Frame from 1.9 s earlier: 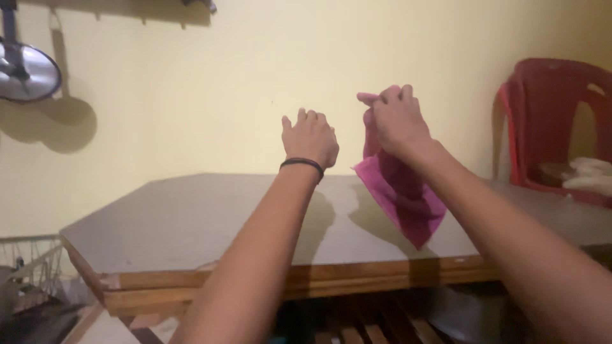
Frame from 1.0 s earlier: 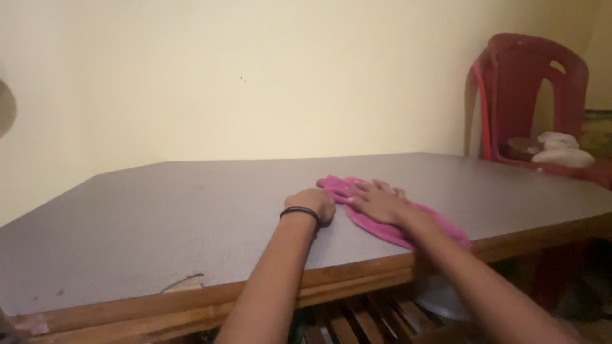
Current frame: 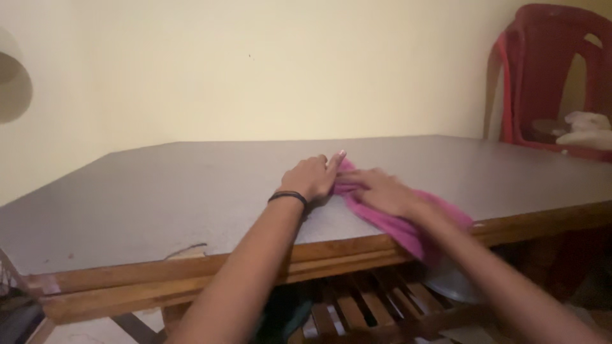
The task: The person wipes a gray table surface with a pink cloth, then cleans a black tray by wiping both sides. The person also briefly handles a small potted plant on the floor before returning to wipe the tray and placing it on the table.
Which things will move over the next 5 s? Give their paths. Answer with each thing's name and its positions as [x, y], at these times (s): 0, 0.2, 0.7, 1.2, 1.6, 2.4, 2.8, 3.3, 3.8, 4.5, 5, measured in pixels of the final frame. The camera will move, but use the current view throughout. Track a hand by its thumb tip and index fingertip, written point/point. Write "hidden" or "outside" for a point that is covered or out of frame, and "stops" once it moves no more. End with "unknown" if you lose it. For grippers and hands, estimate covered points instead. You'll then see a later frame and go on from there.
pink cloth: [402, 215] [466, 216] [438, 202] [534, 212] [441, 209] [491, 215] [462, 243] [520, 233] [480, 245] [505, 240] [475, 261]
left hand: [339, 154]/[325, 168] [348, 172]/[329, 178] [403, 202]/[395, 206] [431, 210]/[402, 201] [446, 190]/[411, 235] [447, 167]/[405, 198] [425, 181]/[399, 183] [417, 190]/[400, 176] [423, 204]/[409, 198] [430, 236]/[433, 207] [421, 259]/[399, 210]
right hand: [352, 194]/[328, 185] [428, 185]/[408, 176] [438, 204]/[434, 188] [564, 201]/[574, 195] [429, 228]/[432, 211] [489, 172]/[500, 182] [422, 186]/[420, 184] [514, 195]/[525, 183] [485, 206]/[490, 196] [496, 195]/[512, 189] [466, 204]/[486, 196]

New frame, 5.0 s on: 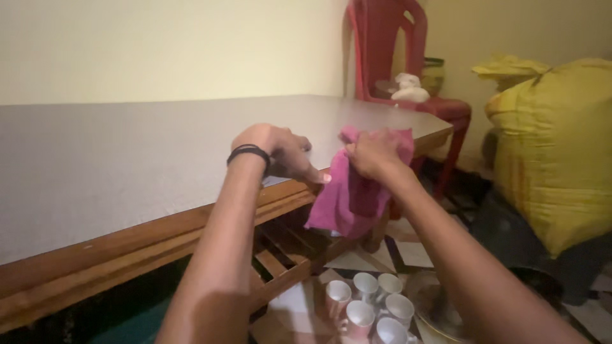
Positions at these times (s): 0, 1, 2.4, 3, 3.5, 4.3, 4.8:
pink cloth: [356, 191] [387, 189] outside outside outside [581, 335] [573, 330]
small potted plant: hidden hidden outside outside [553, 307] [547, 283] [541, 279]
left hand: [325, 186]/[301, 153] [347, 145]/[321, 140] [540, 334]/[546, 302] [558, 314]/[552, 303] [553, 265]/[550, 263] [538, 254]/[539, 250] [547, 256]/[543, 248]
right hand: [348, 147]/[360, 140] [390, 148]/[396, 149] [583, 314]/[567, 305] [565, 343]/[548, 291] [574, 298]/[571, 286] [564, 271]/[570, 267] [557, 266]/[565, 261]

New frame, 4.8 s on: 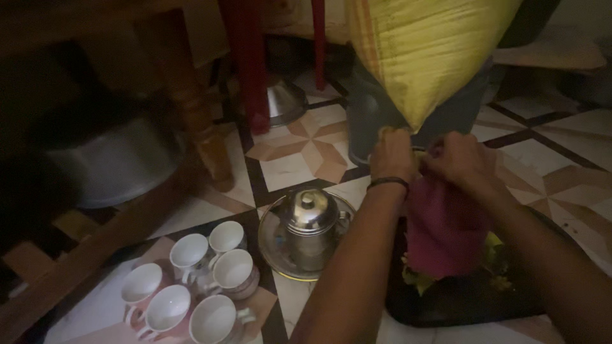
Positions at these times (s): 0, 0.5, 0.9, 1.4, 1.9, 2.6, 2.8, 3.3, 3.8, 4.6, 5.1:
pink cloth: [445, 227] [453, 232] [475, 231] [558, 262] [519, 312] stops
small potted plant: [406, 182] [383, 182] [374, 174] [374, 169] stops
small potted plant: [478, 263] [478, 263] [478, 263] [478, 263] [490, 305] [479, 195] [478, 172] [460, 147] [481, 131] [483, 136] [447, 153]
left hand: [408, 152]/[405, 142] [412, 173]/[401, 159] [416, 179]/[420, 160] [419, 225]/[418, 203] [440, 250]/[440, 231] [451, 156]/[435, 136] [451, 143]/[436, 135] [451, 146]/[441, 139] [443, 159]/[422, 137] [423, 176]/[410, 142] [439, 186]/[425, 154]
right hand: [421, 161]/[431, 150] [427, 159]/[436, 159] [463, 168]/[458, 154] [546, 231]/[529, 215] [476, 264]/[457, 216] [475, 150]/[473, 142] [475, 138]/[483, 124] [487, 140]/[492, 141] [549, 114]/[553, 114] [545, 130]/[548, 130] [489, 142]/[500, 144]

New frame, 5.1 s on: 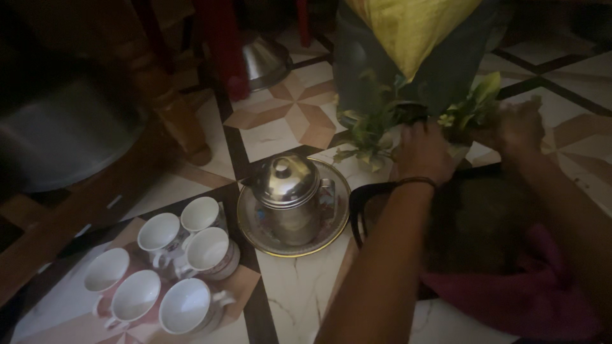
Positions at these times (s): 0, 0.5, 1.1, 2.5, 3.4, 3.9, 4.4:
pink cloth: [516, 291] [516, 291] [524, 301] [531, 268] outside outside hidden
black tray: [469, 229] [469, 229] [477, 231] [485, 219] [607, 205] outside outside
small potted plant: [467, 122] [481, 141] [512, 218] stops
left hand: [448, 159]/[431, 122] [445, 171]/[424, 137] [393, 215]/[365, 192] [424, 208]/[391, 206] [532, 184]/[499, 184] outside unknown
right hand: [505, 104]/[518, 105] [500, 131]/[519, 128] [499, 202]/[522, 195] [547, 202]/[552, 201] outside unknown

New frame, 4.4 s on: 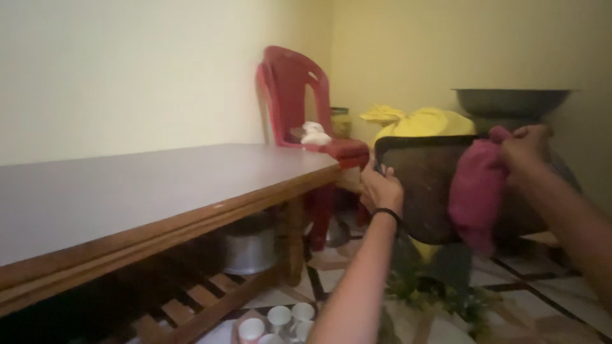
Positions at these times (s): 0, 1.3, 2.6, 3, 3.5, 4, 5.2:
pink cloth: [478, 191] [298, 136] [222, 119] [241, 107] [260, 112] [216, 136] [274, 116]
black tray: [464, 189] [246, 122] [246, 113] [247, 117] [254, 120] [252, 111] [257, 122]
left hand: [389, 170]/[377, 164] [185, 104]/[195, 127] [190, 99]/[203, 119] [192, 105]/[205, 127] [200, 108]/[213, 124] [184, 116]/[204, 119] [194, 112]/[205, 112]
right hand: [503, 152]/[518, 132] [302, 122]/[311, 105] [228, 136]/[228, 106] [257, 122]/[255, 89] [280, 121]/[287, 96] [217, 157]/[207, 137] [280, 129]/[279, 104]

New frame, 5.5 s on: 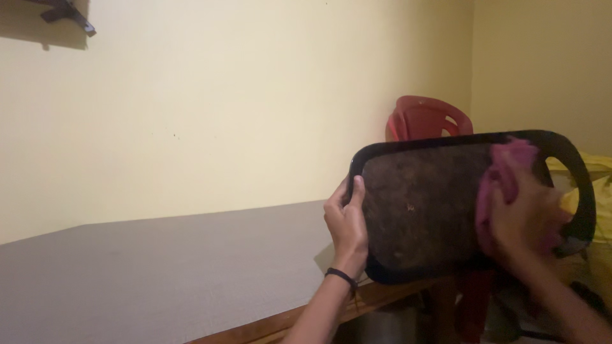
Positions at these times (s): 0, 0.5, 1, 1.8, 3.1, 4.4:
pink cloth: [512, 191] [447, 184] [528, 188] [478, 234] [503, 204] [456, 184]
black tray: [464, 205] [471, 201] [456, 200] [424, 163] [485, 160] [445, 154]
left hand: [358, 175]/[359, 169] [355, 177]/[357, 170] [349, 180]/[349, 171] [315, 176]/[329, 175] [441, 225]/[426, 196] [404, 174]/[396, 170]
right hand: [493, 184]/[505, 152] [403, 199]/[394, 162] [501, 194]/[519, 155] [429, 239]/[415, 216] [528, 183]/[592, 183] [412, 173]/[405, 148]

